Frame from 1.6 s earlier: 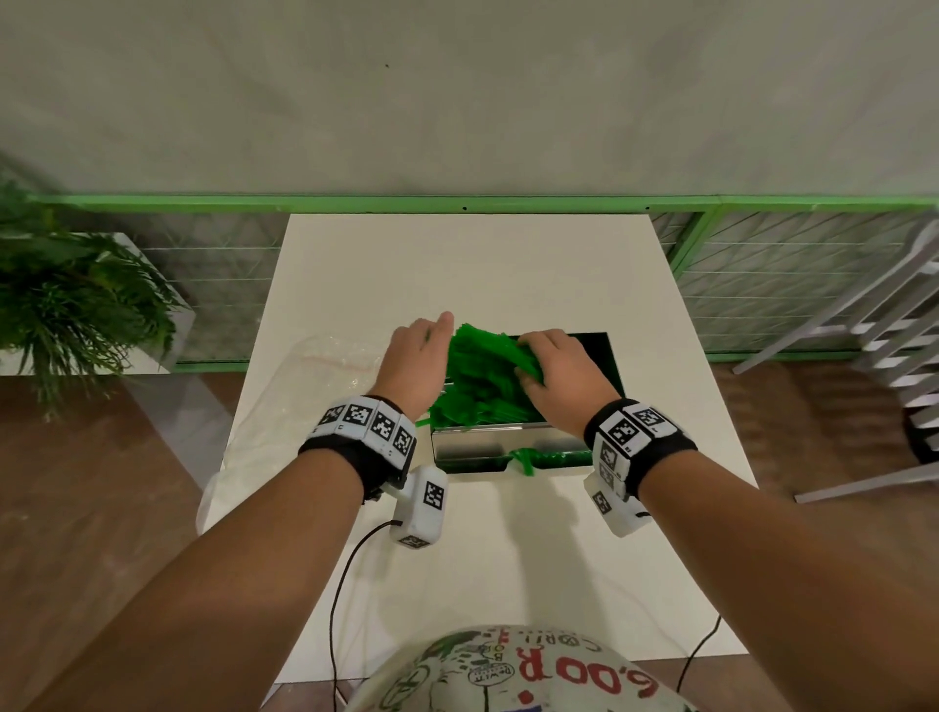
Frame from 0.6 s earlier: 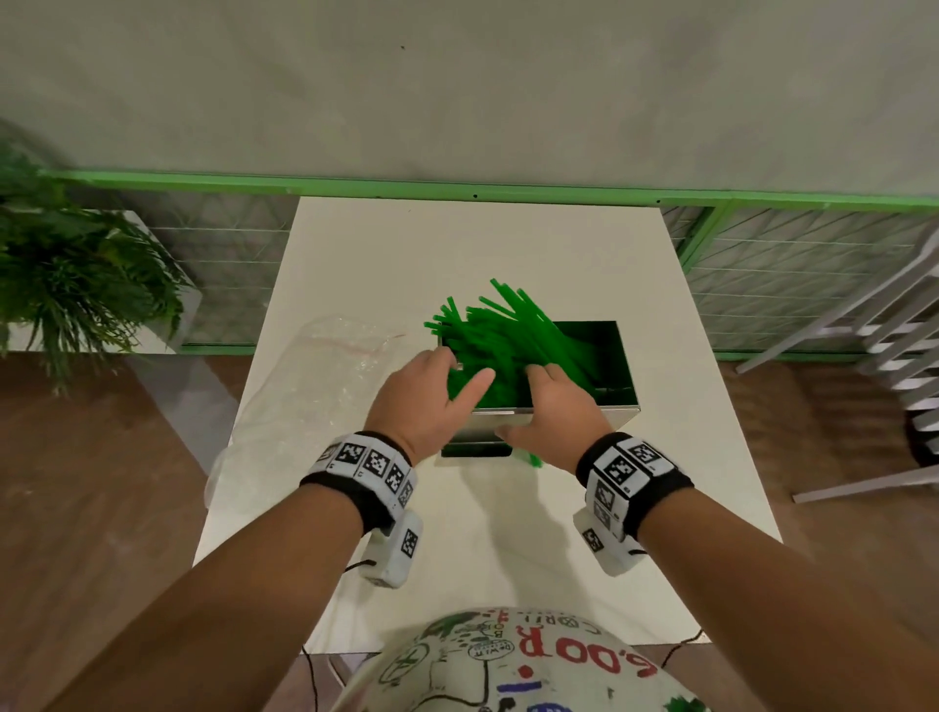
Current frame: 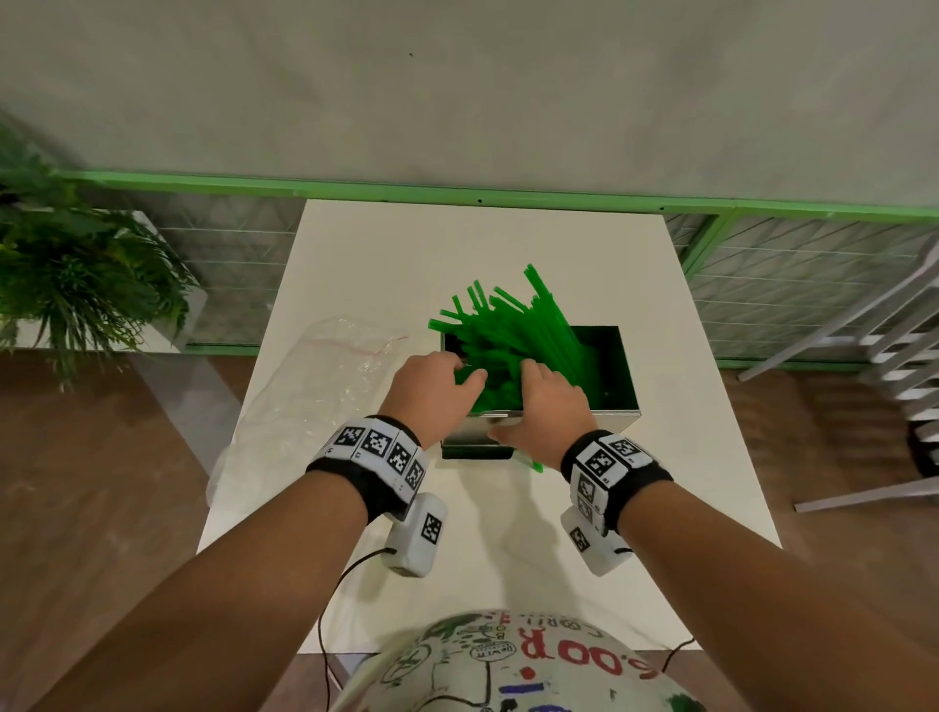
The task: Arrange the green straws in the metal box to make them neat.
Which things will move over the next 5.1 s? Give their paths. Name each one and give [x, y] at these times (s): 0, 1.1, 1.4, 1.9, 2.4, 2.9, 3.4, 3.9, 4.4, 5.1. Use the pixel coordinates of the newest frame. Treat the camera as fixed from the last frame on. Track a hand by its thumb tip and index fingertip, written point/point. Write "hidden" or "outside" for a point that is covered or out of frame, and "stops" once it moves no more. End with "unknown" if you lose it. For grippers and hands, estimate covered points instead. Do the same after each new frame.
bunch of green straws: [514, 341] [509, 337] [491, 337] [493, 344] [494, 359] [543, 359] [524, 354] [513, 363] stops
left hand: [480, 366]/[464, 379] [465, 368]/[466, 371] [450, 353]/[449, 353] [480, 351]/[445, 344] [424, 304]/[395, 308] [476, 323]/[481, 307] [471, 304]/[442, 309] [505, 301]/[456, 302] [494, 338]/[486, 313] [509, 331]/[499, 321]
right hand: [487, 431]/[516, 383] [468, 409]/[486, 351] [467, 392]/[475, 341] [495, 406]/[504, 364] [503, 400]/[515, 355] [557, 394]/[628, 324] [541, 397]/[561, 313] [537, 402]/[531, 344] [544, 398]/[526, 332] [545, 389]/[532, 332]

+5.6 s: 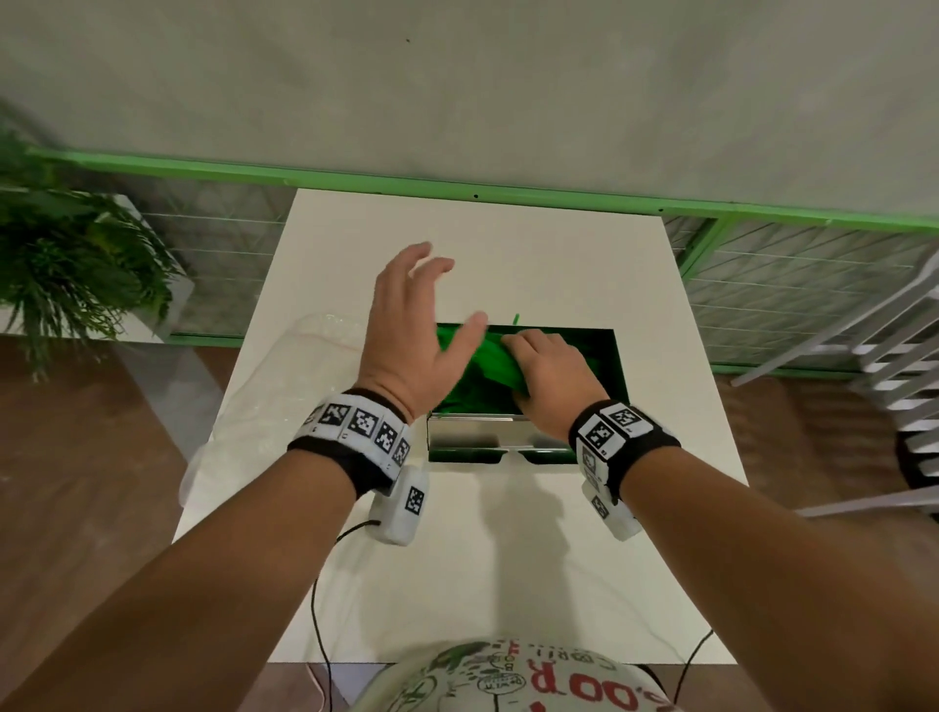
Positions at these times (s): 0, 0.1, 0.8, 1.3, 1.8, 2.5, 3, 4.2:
bunch of green straws: [489, 368] [506, 371] [525, 360] [518, 358] [516, 356] [517, 360] [519, 360] [495, 362]
left hand: [482, 313]/[454, 269] [538, 379]/[525, 296] [490, 374]/[490, 333] [485, 368]/[483, 327] [491, 371]/[481, 326] [494, 377]/[476, 334] [493, 375]/[473, 335] [427, 315]/[428, 305]
right hand: [515, 396]/[506, 344] [512, 395]/[505, 345] [517, 423]/[518, 401] [509, 434]/[509, 394] [505, 428]/[507, 412] [493, 448]/[504, 432] [499, 443]/[499, 421] [494, 406]/[508, 371]

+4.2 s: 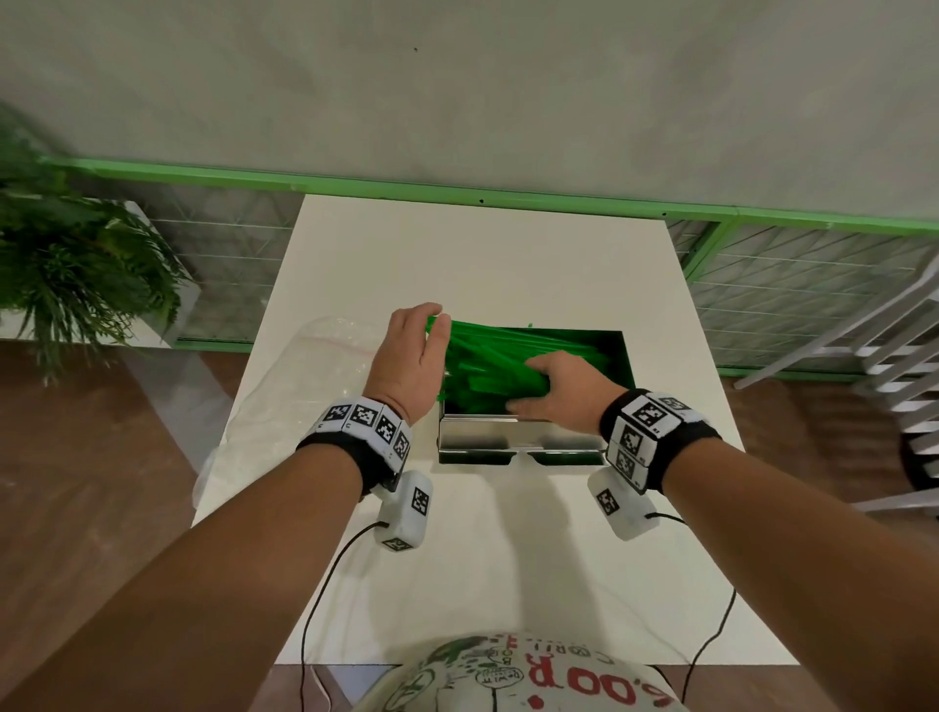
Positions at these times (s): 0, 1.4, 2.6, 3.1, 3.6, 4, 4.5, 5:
single green straw: hidden hidden hidden [434, 337] [400, 351] [431, 336] [444, 269] [478, 321]
left hand: [440, 317]/[440, 308] [447, 316]/[458, 334] [450, 358]/[446, 327] [416, 320]/[423, 317] [322, 323]/[334, 319] [310, 299]/[323, 294] [314, 243]/[320, 234] [382, 294]/[388, 286]
right hand: [505, 408]/[518, 373] [500, 387]/[500, 343] [528, 402]/[538, 345] [528, 375]/[515, 343] [518, 357]/[510, 334] [516, 383]/[525, 354] [502, 373]/[505, 344] [490, 391]/[485, 360]

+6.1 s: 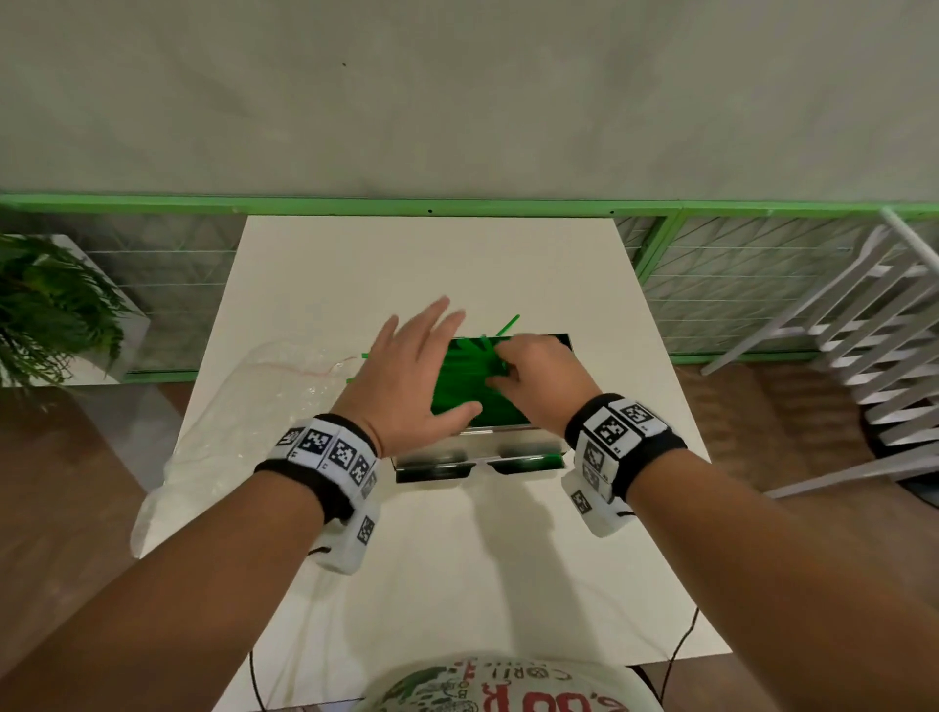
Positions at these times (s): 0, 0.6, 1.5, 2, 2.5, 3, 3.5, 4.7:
bunch of green straws: [469, 379] [477, 372] [486, 374] [480, 367] [480, 360] [485, 363] [486, 365] [480, 373]
left hand: [478, 403]/[457, 313] [474, 420]/[463, 359] [432, 393]/[455, 358] [441, 393]/[448, 356] [437, 393]/[448, 350] [431, 396]/[445, 355] [432, 398]/[446, 357] [421, 384]/[426, 362]
right hand: [491, 380]/[503, 384] [517, 409]/[493, 403] [459, 454]/[476, 451] [459, 456]/[462, 396] [458, 450]/[458, 396] [464, 448]/[456, 398] [466, 442]/[458, 399] [436, 460]/[462, 433]

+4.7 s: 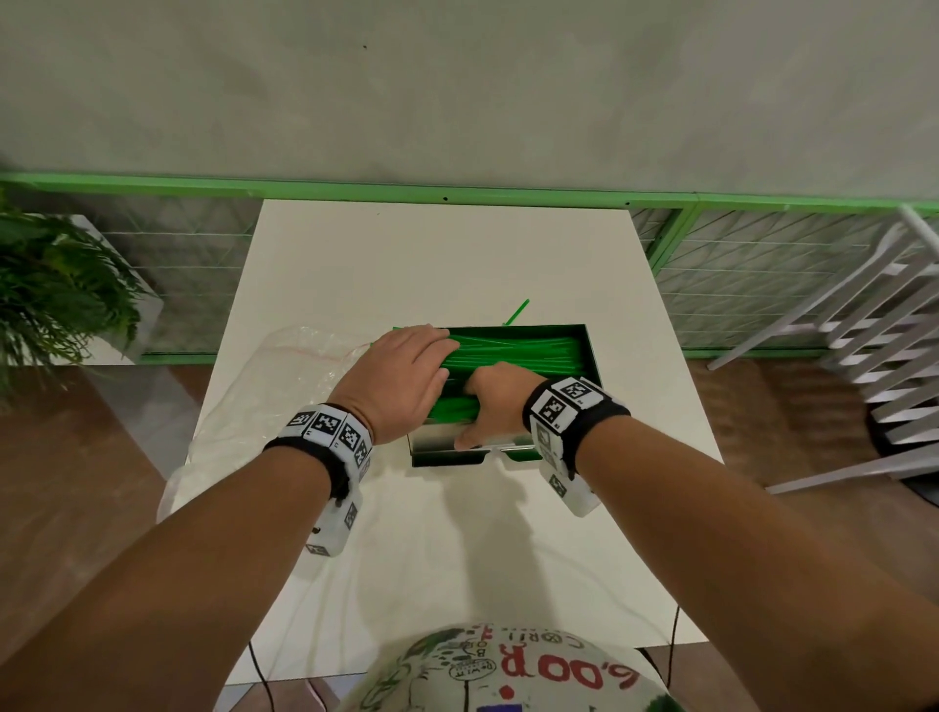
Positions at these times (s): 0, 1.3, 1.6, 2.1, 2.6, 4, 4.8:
bunch of green straws: [499, 361] [478, 360] [477, 356] [482, 359] [470, 360] [484, 299] [469, 358]
left hand: [442, 371]/[445, 349] [406, 352]/[407, 333] [409, 347]/[413, 328] [403, 354]/[415, 342] [407, 347]/[417, 326] [366, 315]/[377, 317] [459, 394]/[434, 409]
right hand: [454, 445]/[480, 420] [456, 438]/[458, 400] [466, 435]/[458, 398] [461, 439]/[461, 398] [455, 426]/[468, 408] [456, 246]/[466, 225] [481, 386]/[483, 357]

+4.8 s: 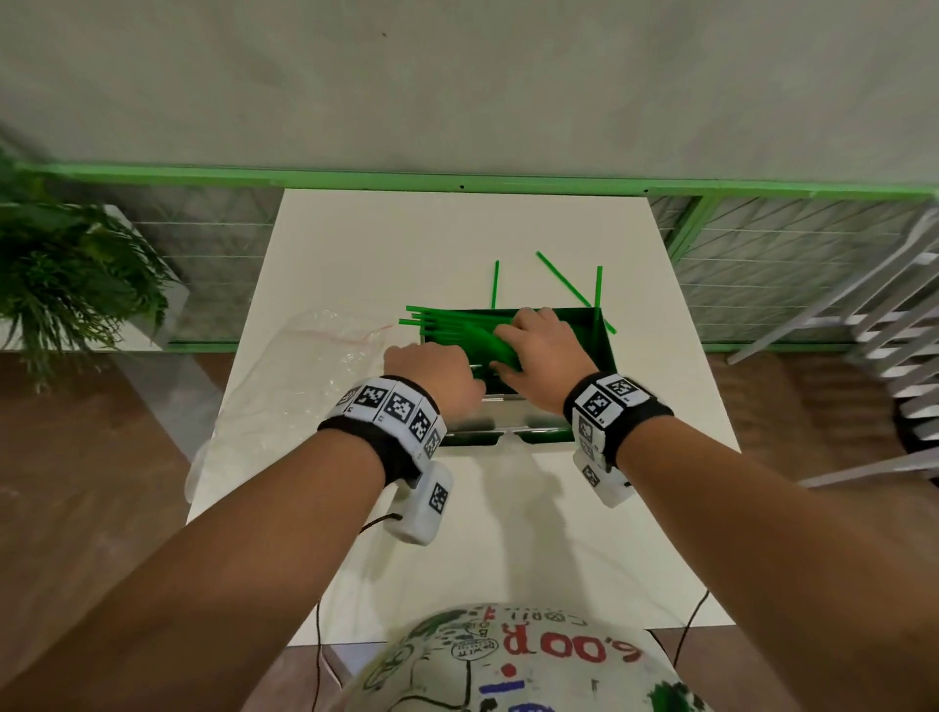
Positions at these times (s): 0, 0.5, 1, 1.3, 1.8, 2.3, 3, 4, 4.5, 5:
bunch of green straws: [484, 338] [488, 344] [496, 345] [496, 346] [511, 352] [478, 365] [492, 349] [506, 353] [517, 353] [519, 369]
single green straw: [599, 291] [599, 291] [599, 291] [599, 291] [599, 291] [599, 291] [599, 291] [599, 291] [579, 264] [598, 333]
left hand: [473, 374]/[449, 387] [461, 381]/[452, 388] [443, 381]/[451, 393] [439, 378]/[442, 394] [391, 355]/[386, 369] [301, 97]/[376, 202] [439, 383]/[422, 381] [315, 313]/[298, 327] [474, 350]/[464, 293] [568, 403]/[535, 332]
right hand: [495, 367]/[498, 339] [514, 381]/[514, 351] [507, 384]/[539, 357] [499, 395]/[520, 357] [429, 397]/[427, 341] [439, 285]/[449, 294] [534, 379]/[527, 361] [589, 310]/[610, 295] [576, 263]/[575, 264] [622, 269]/[622, 276]

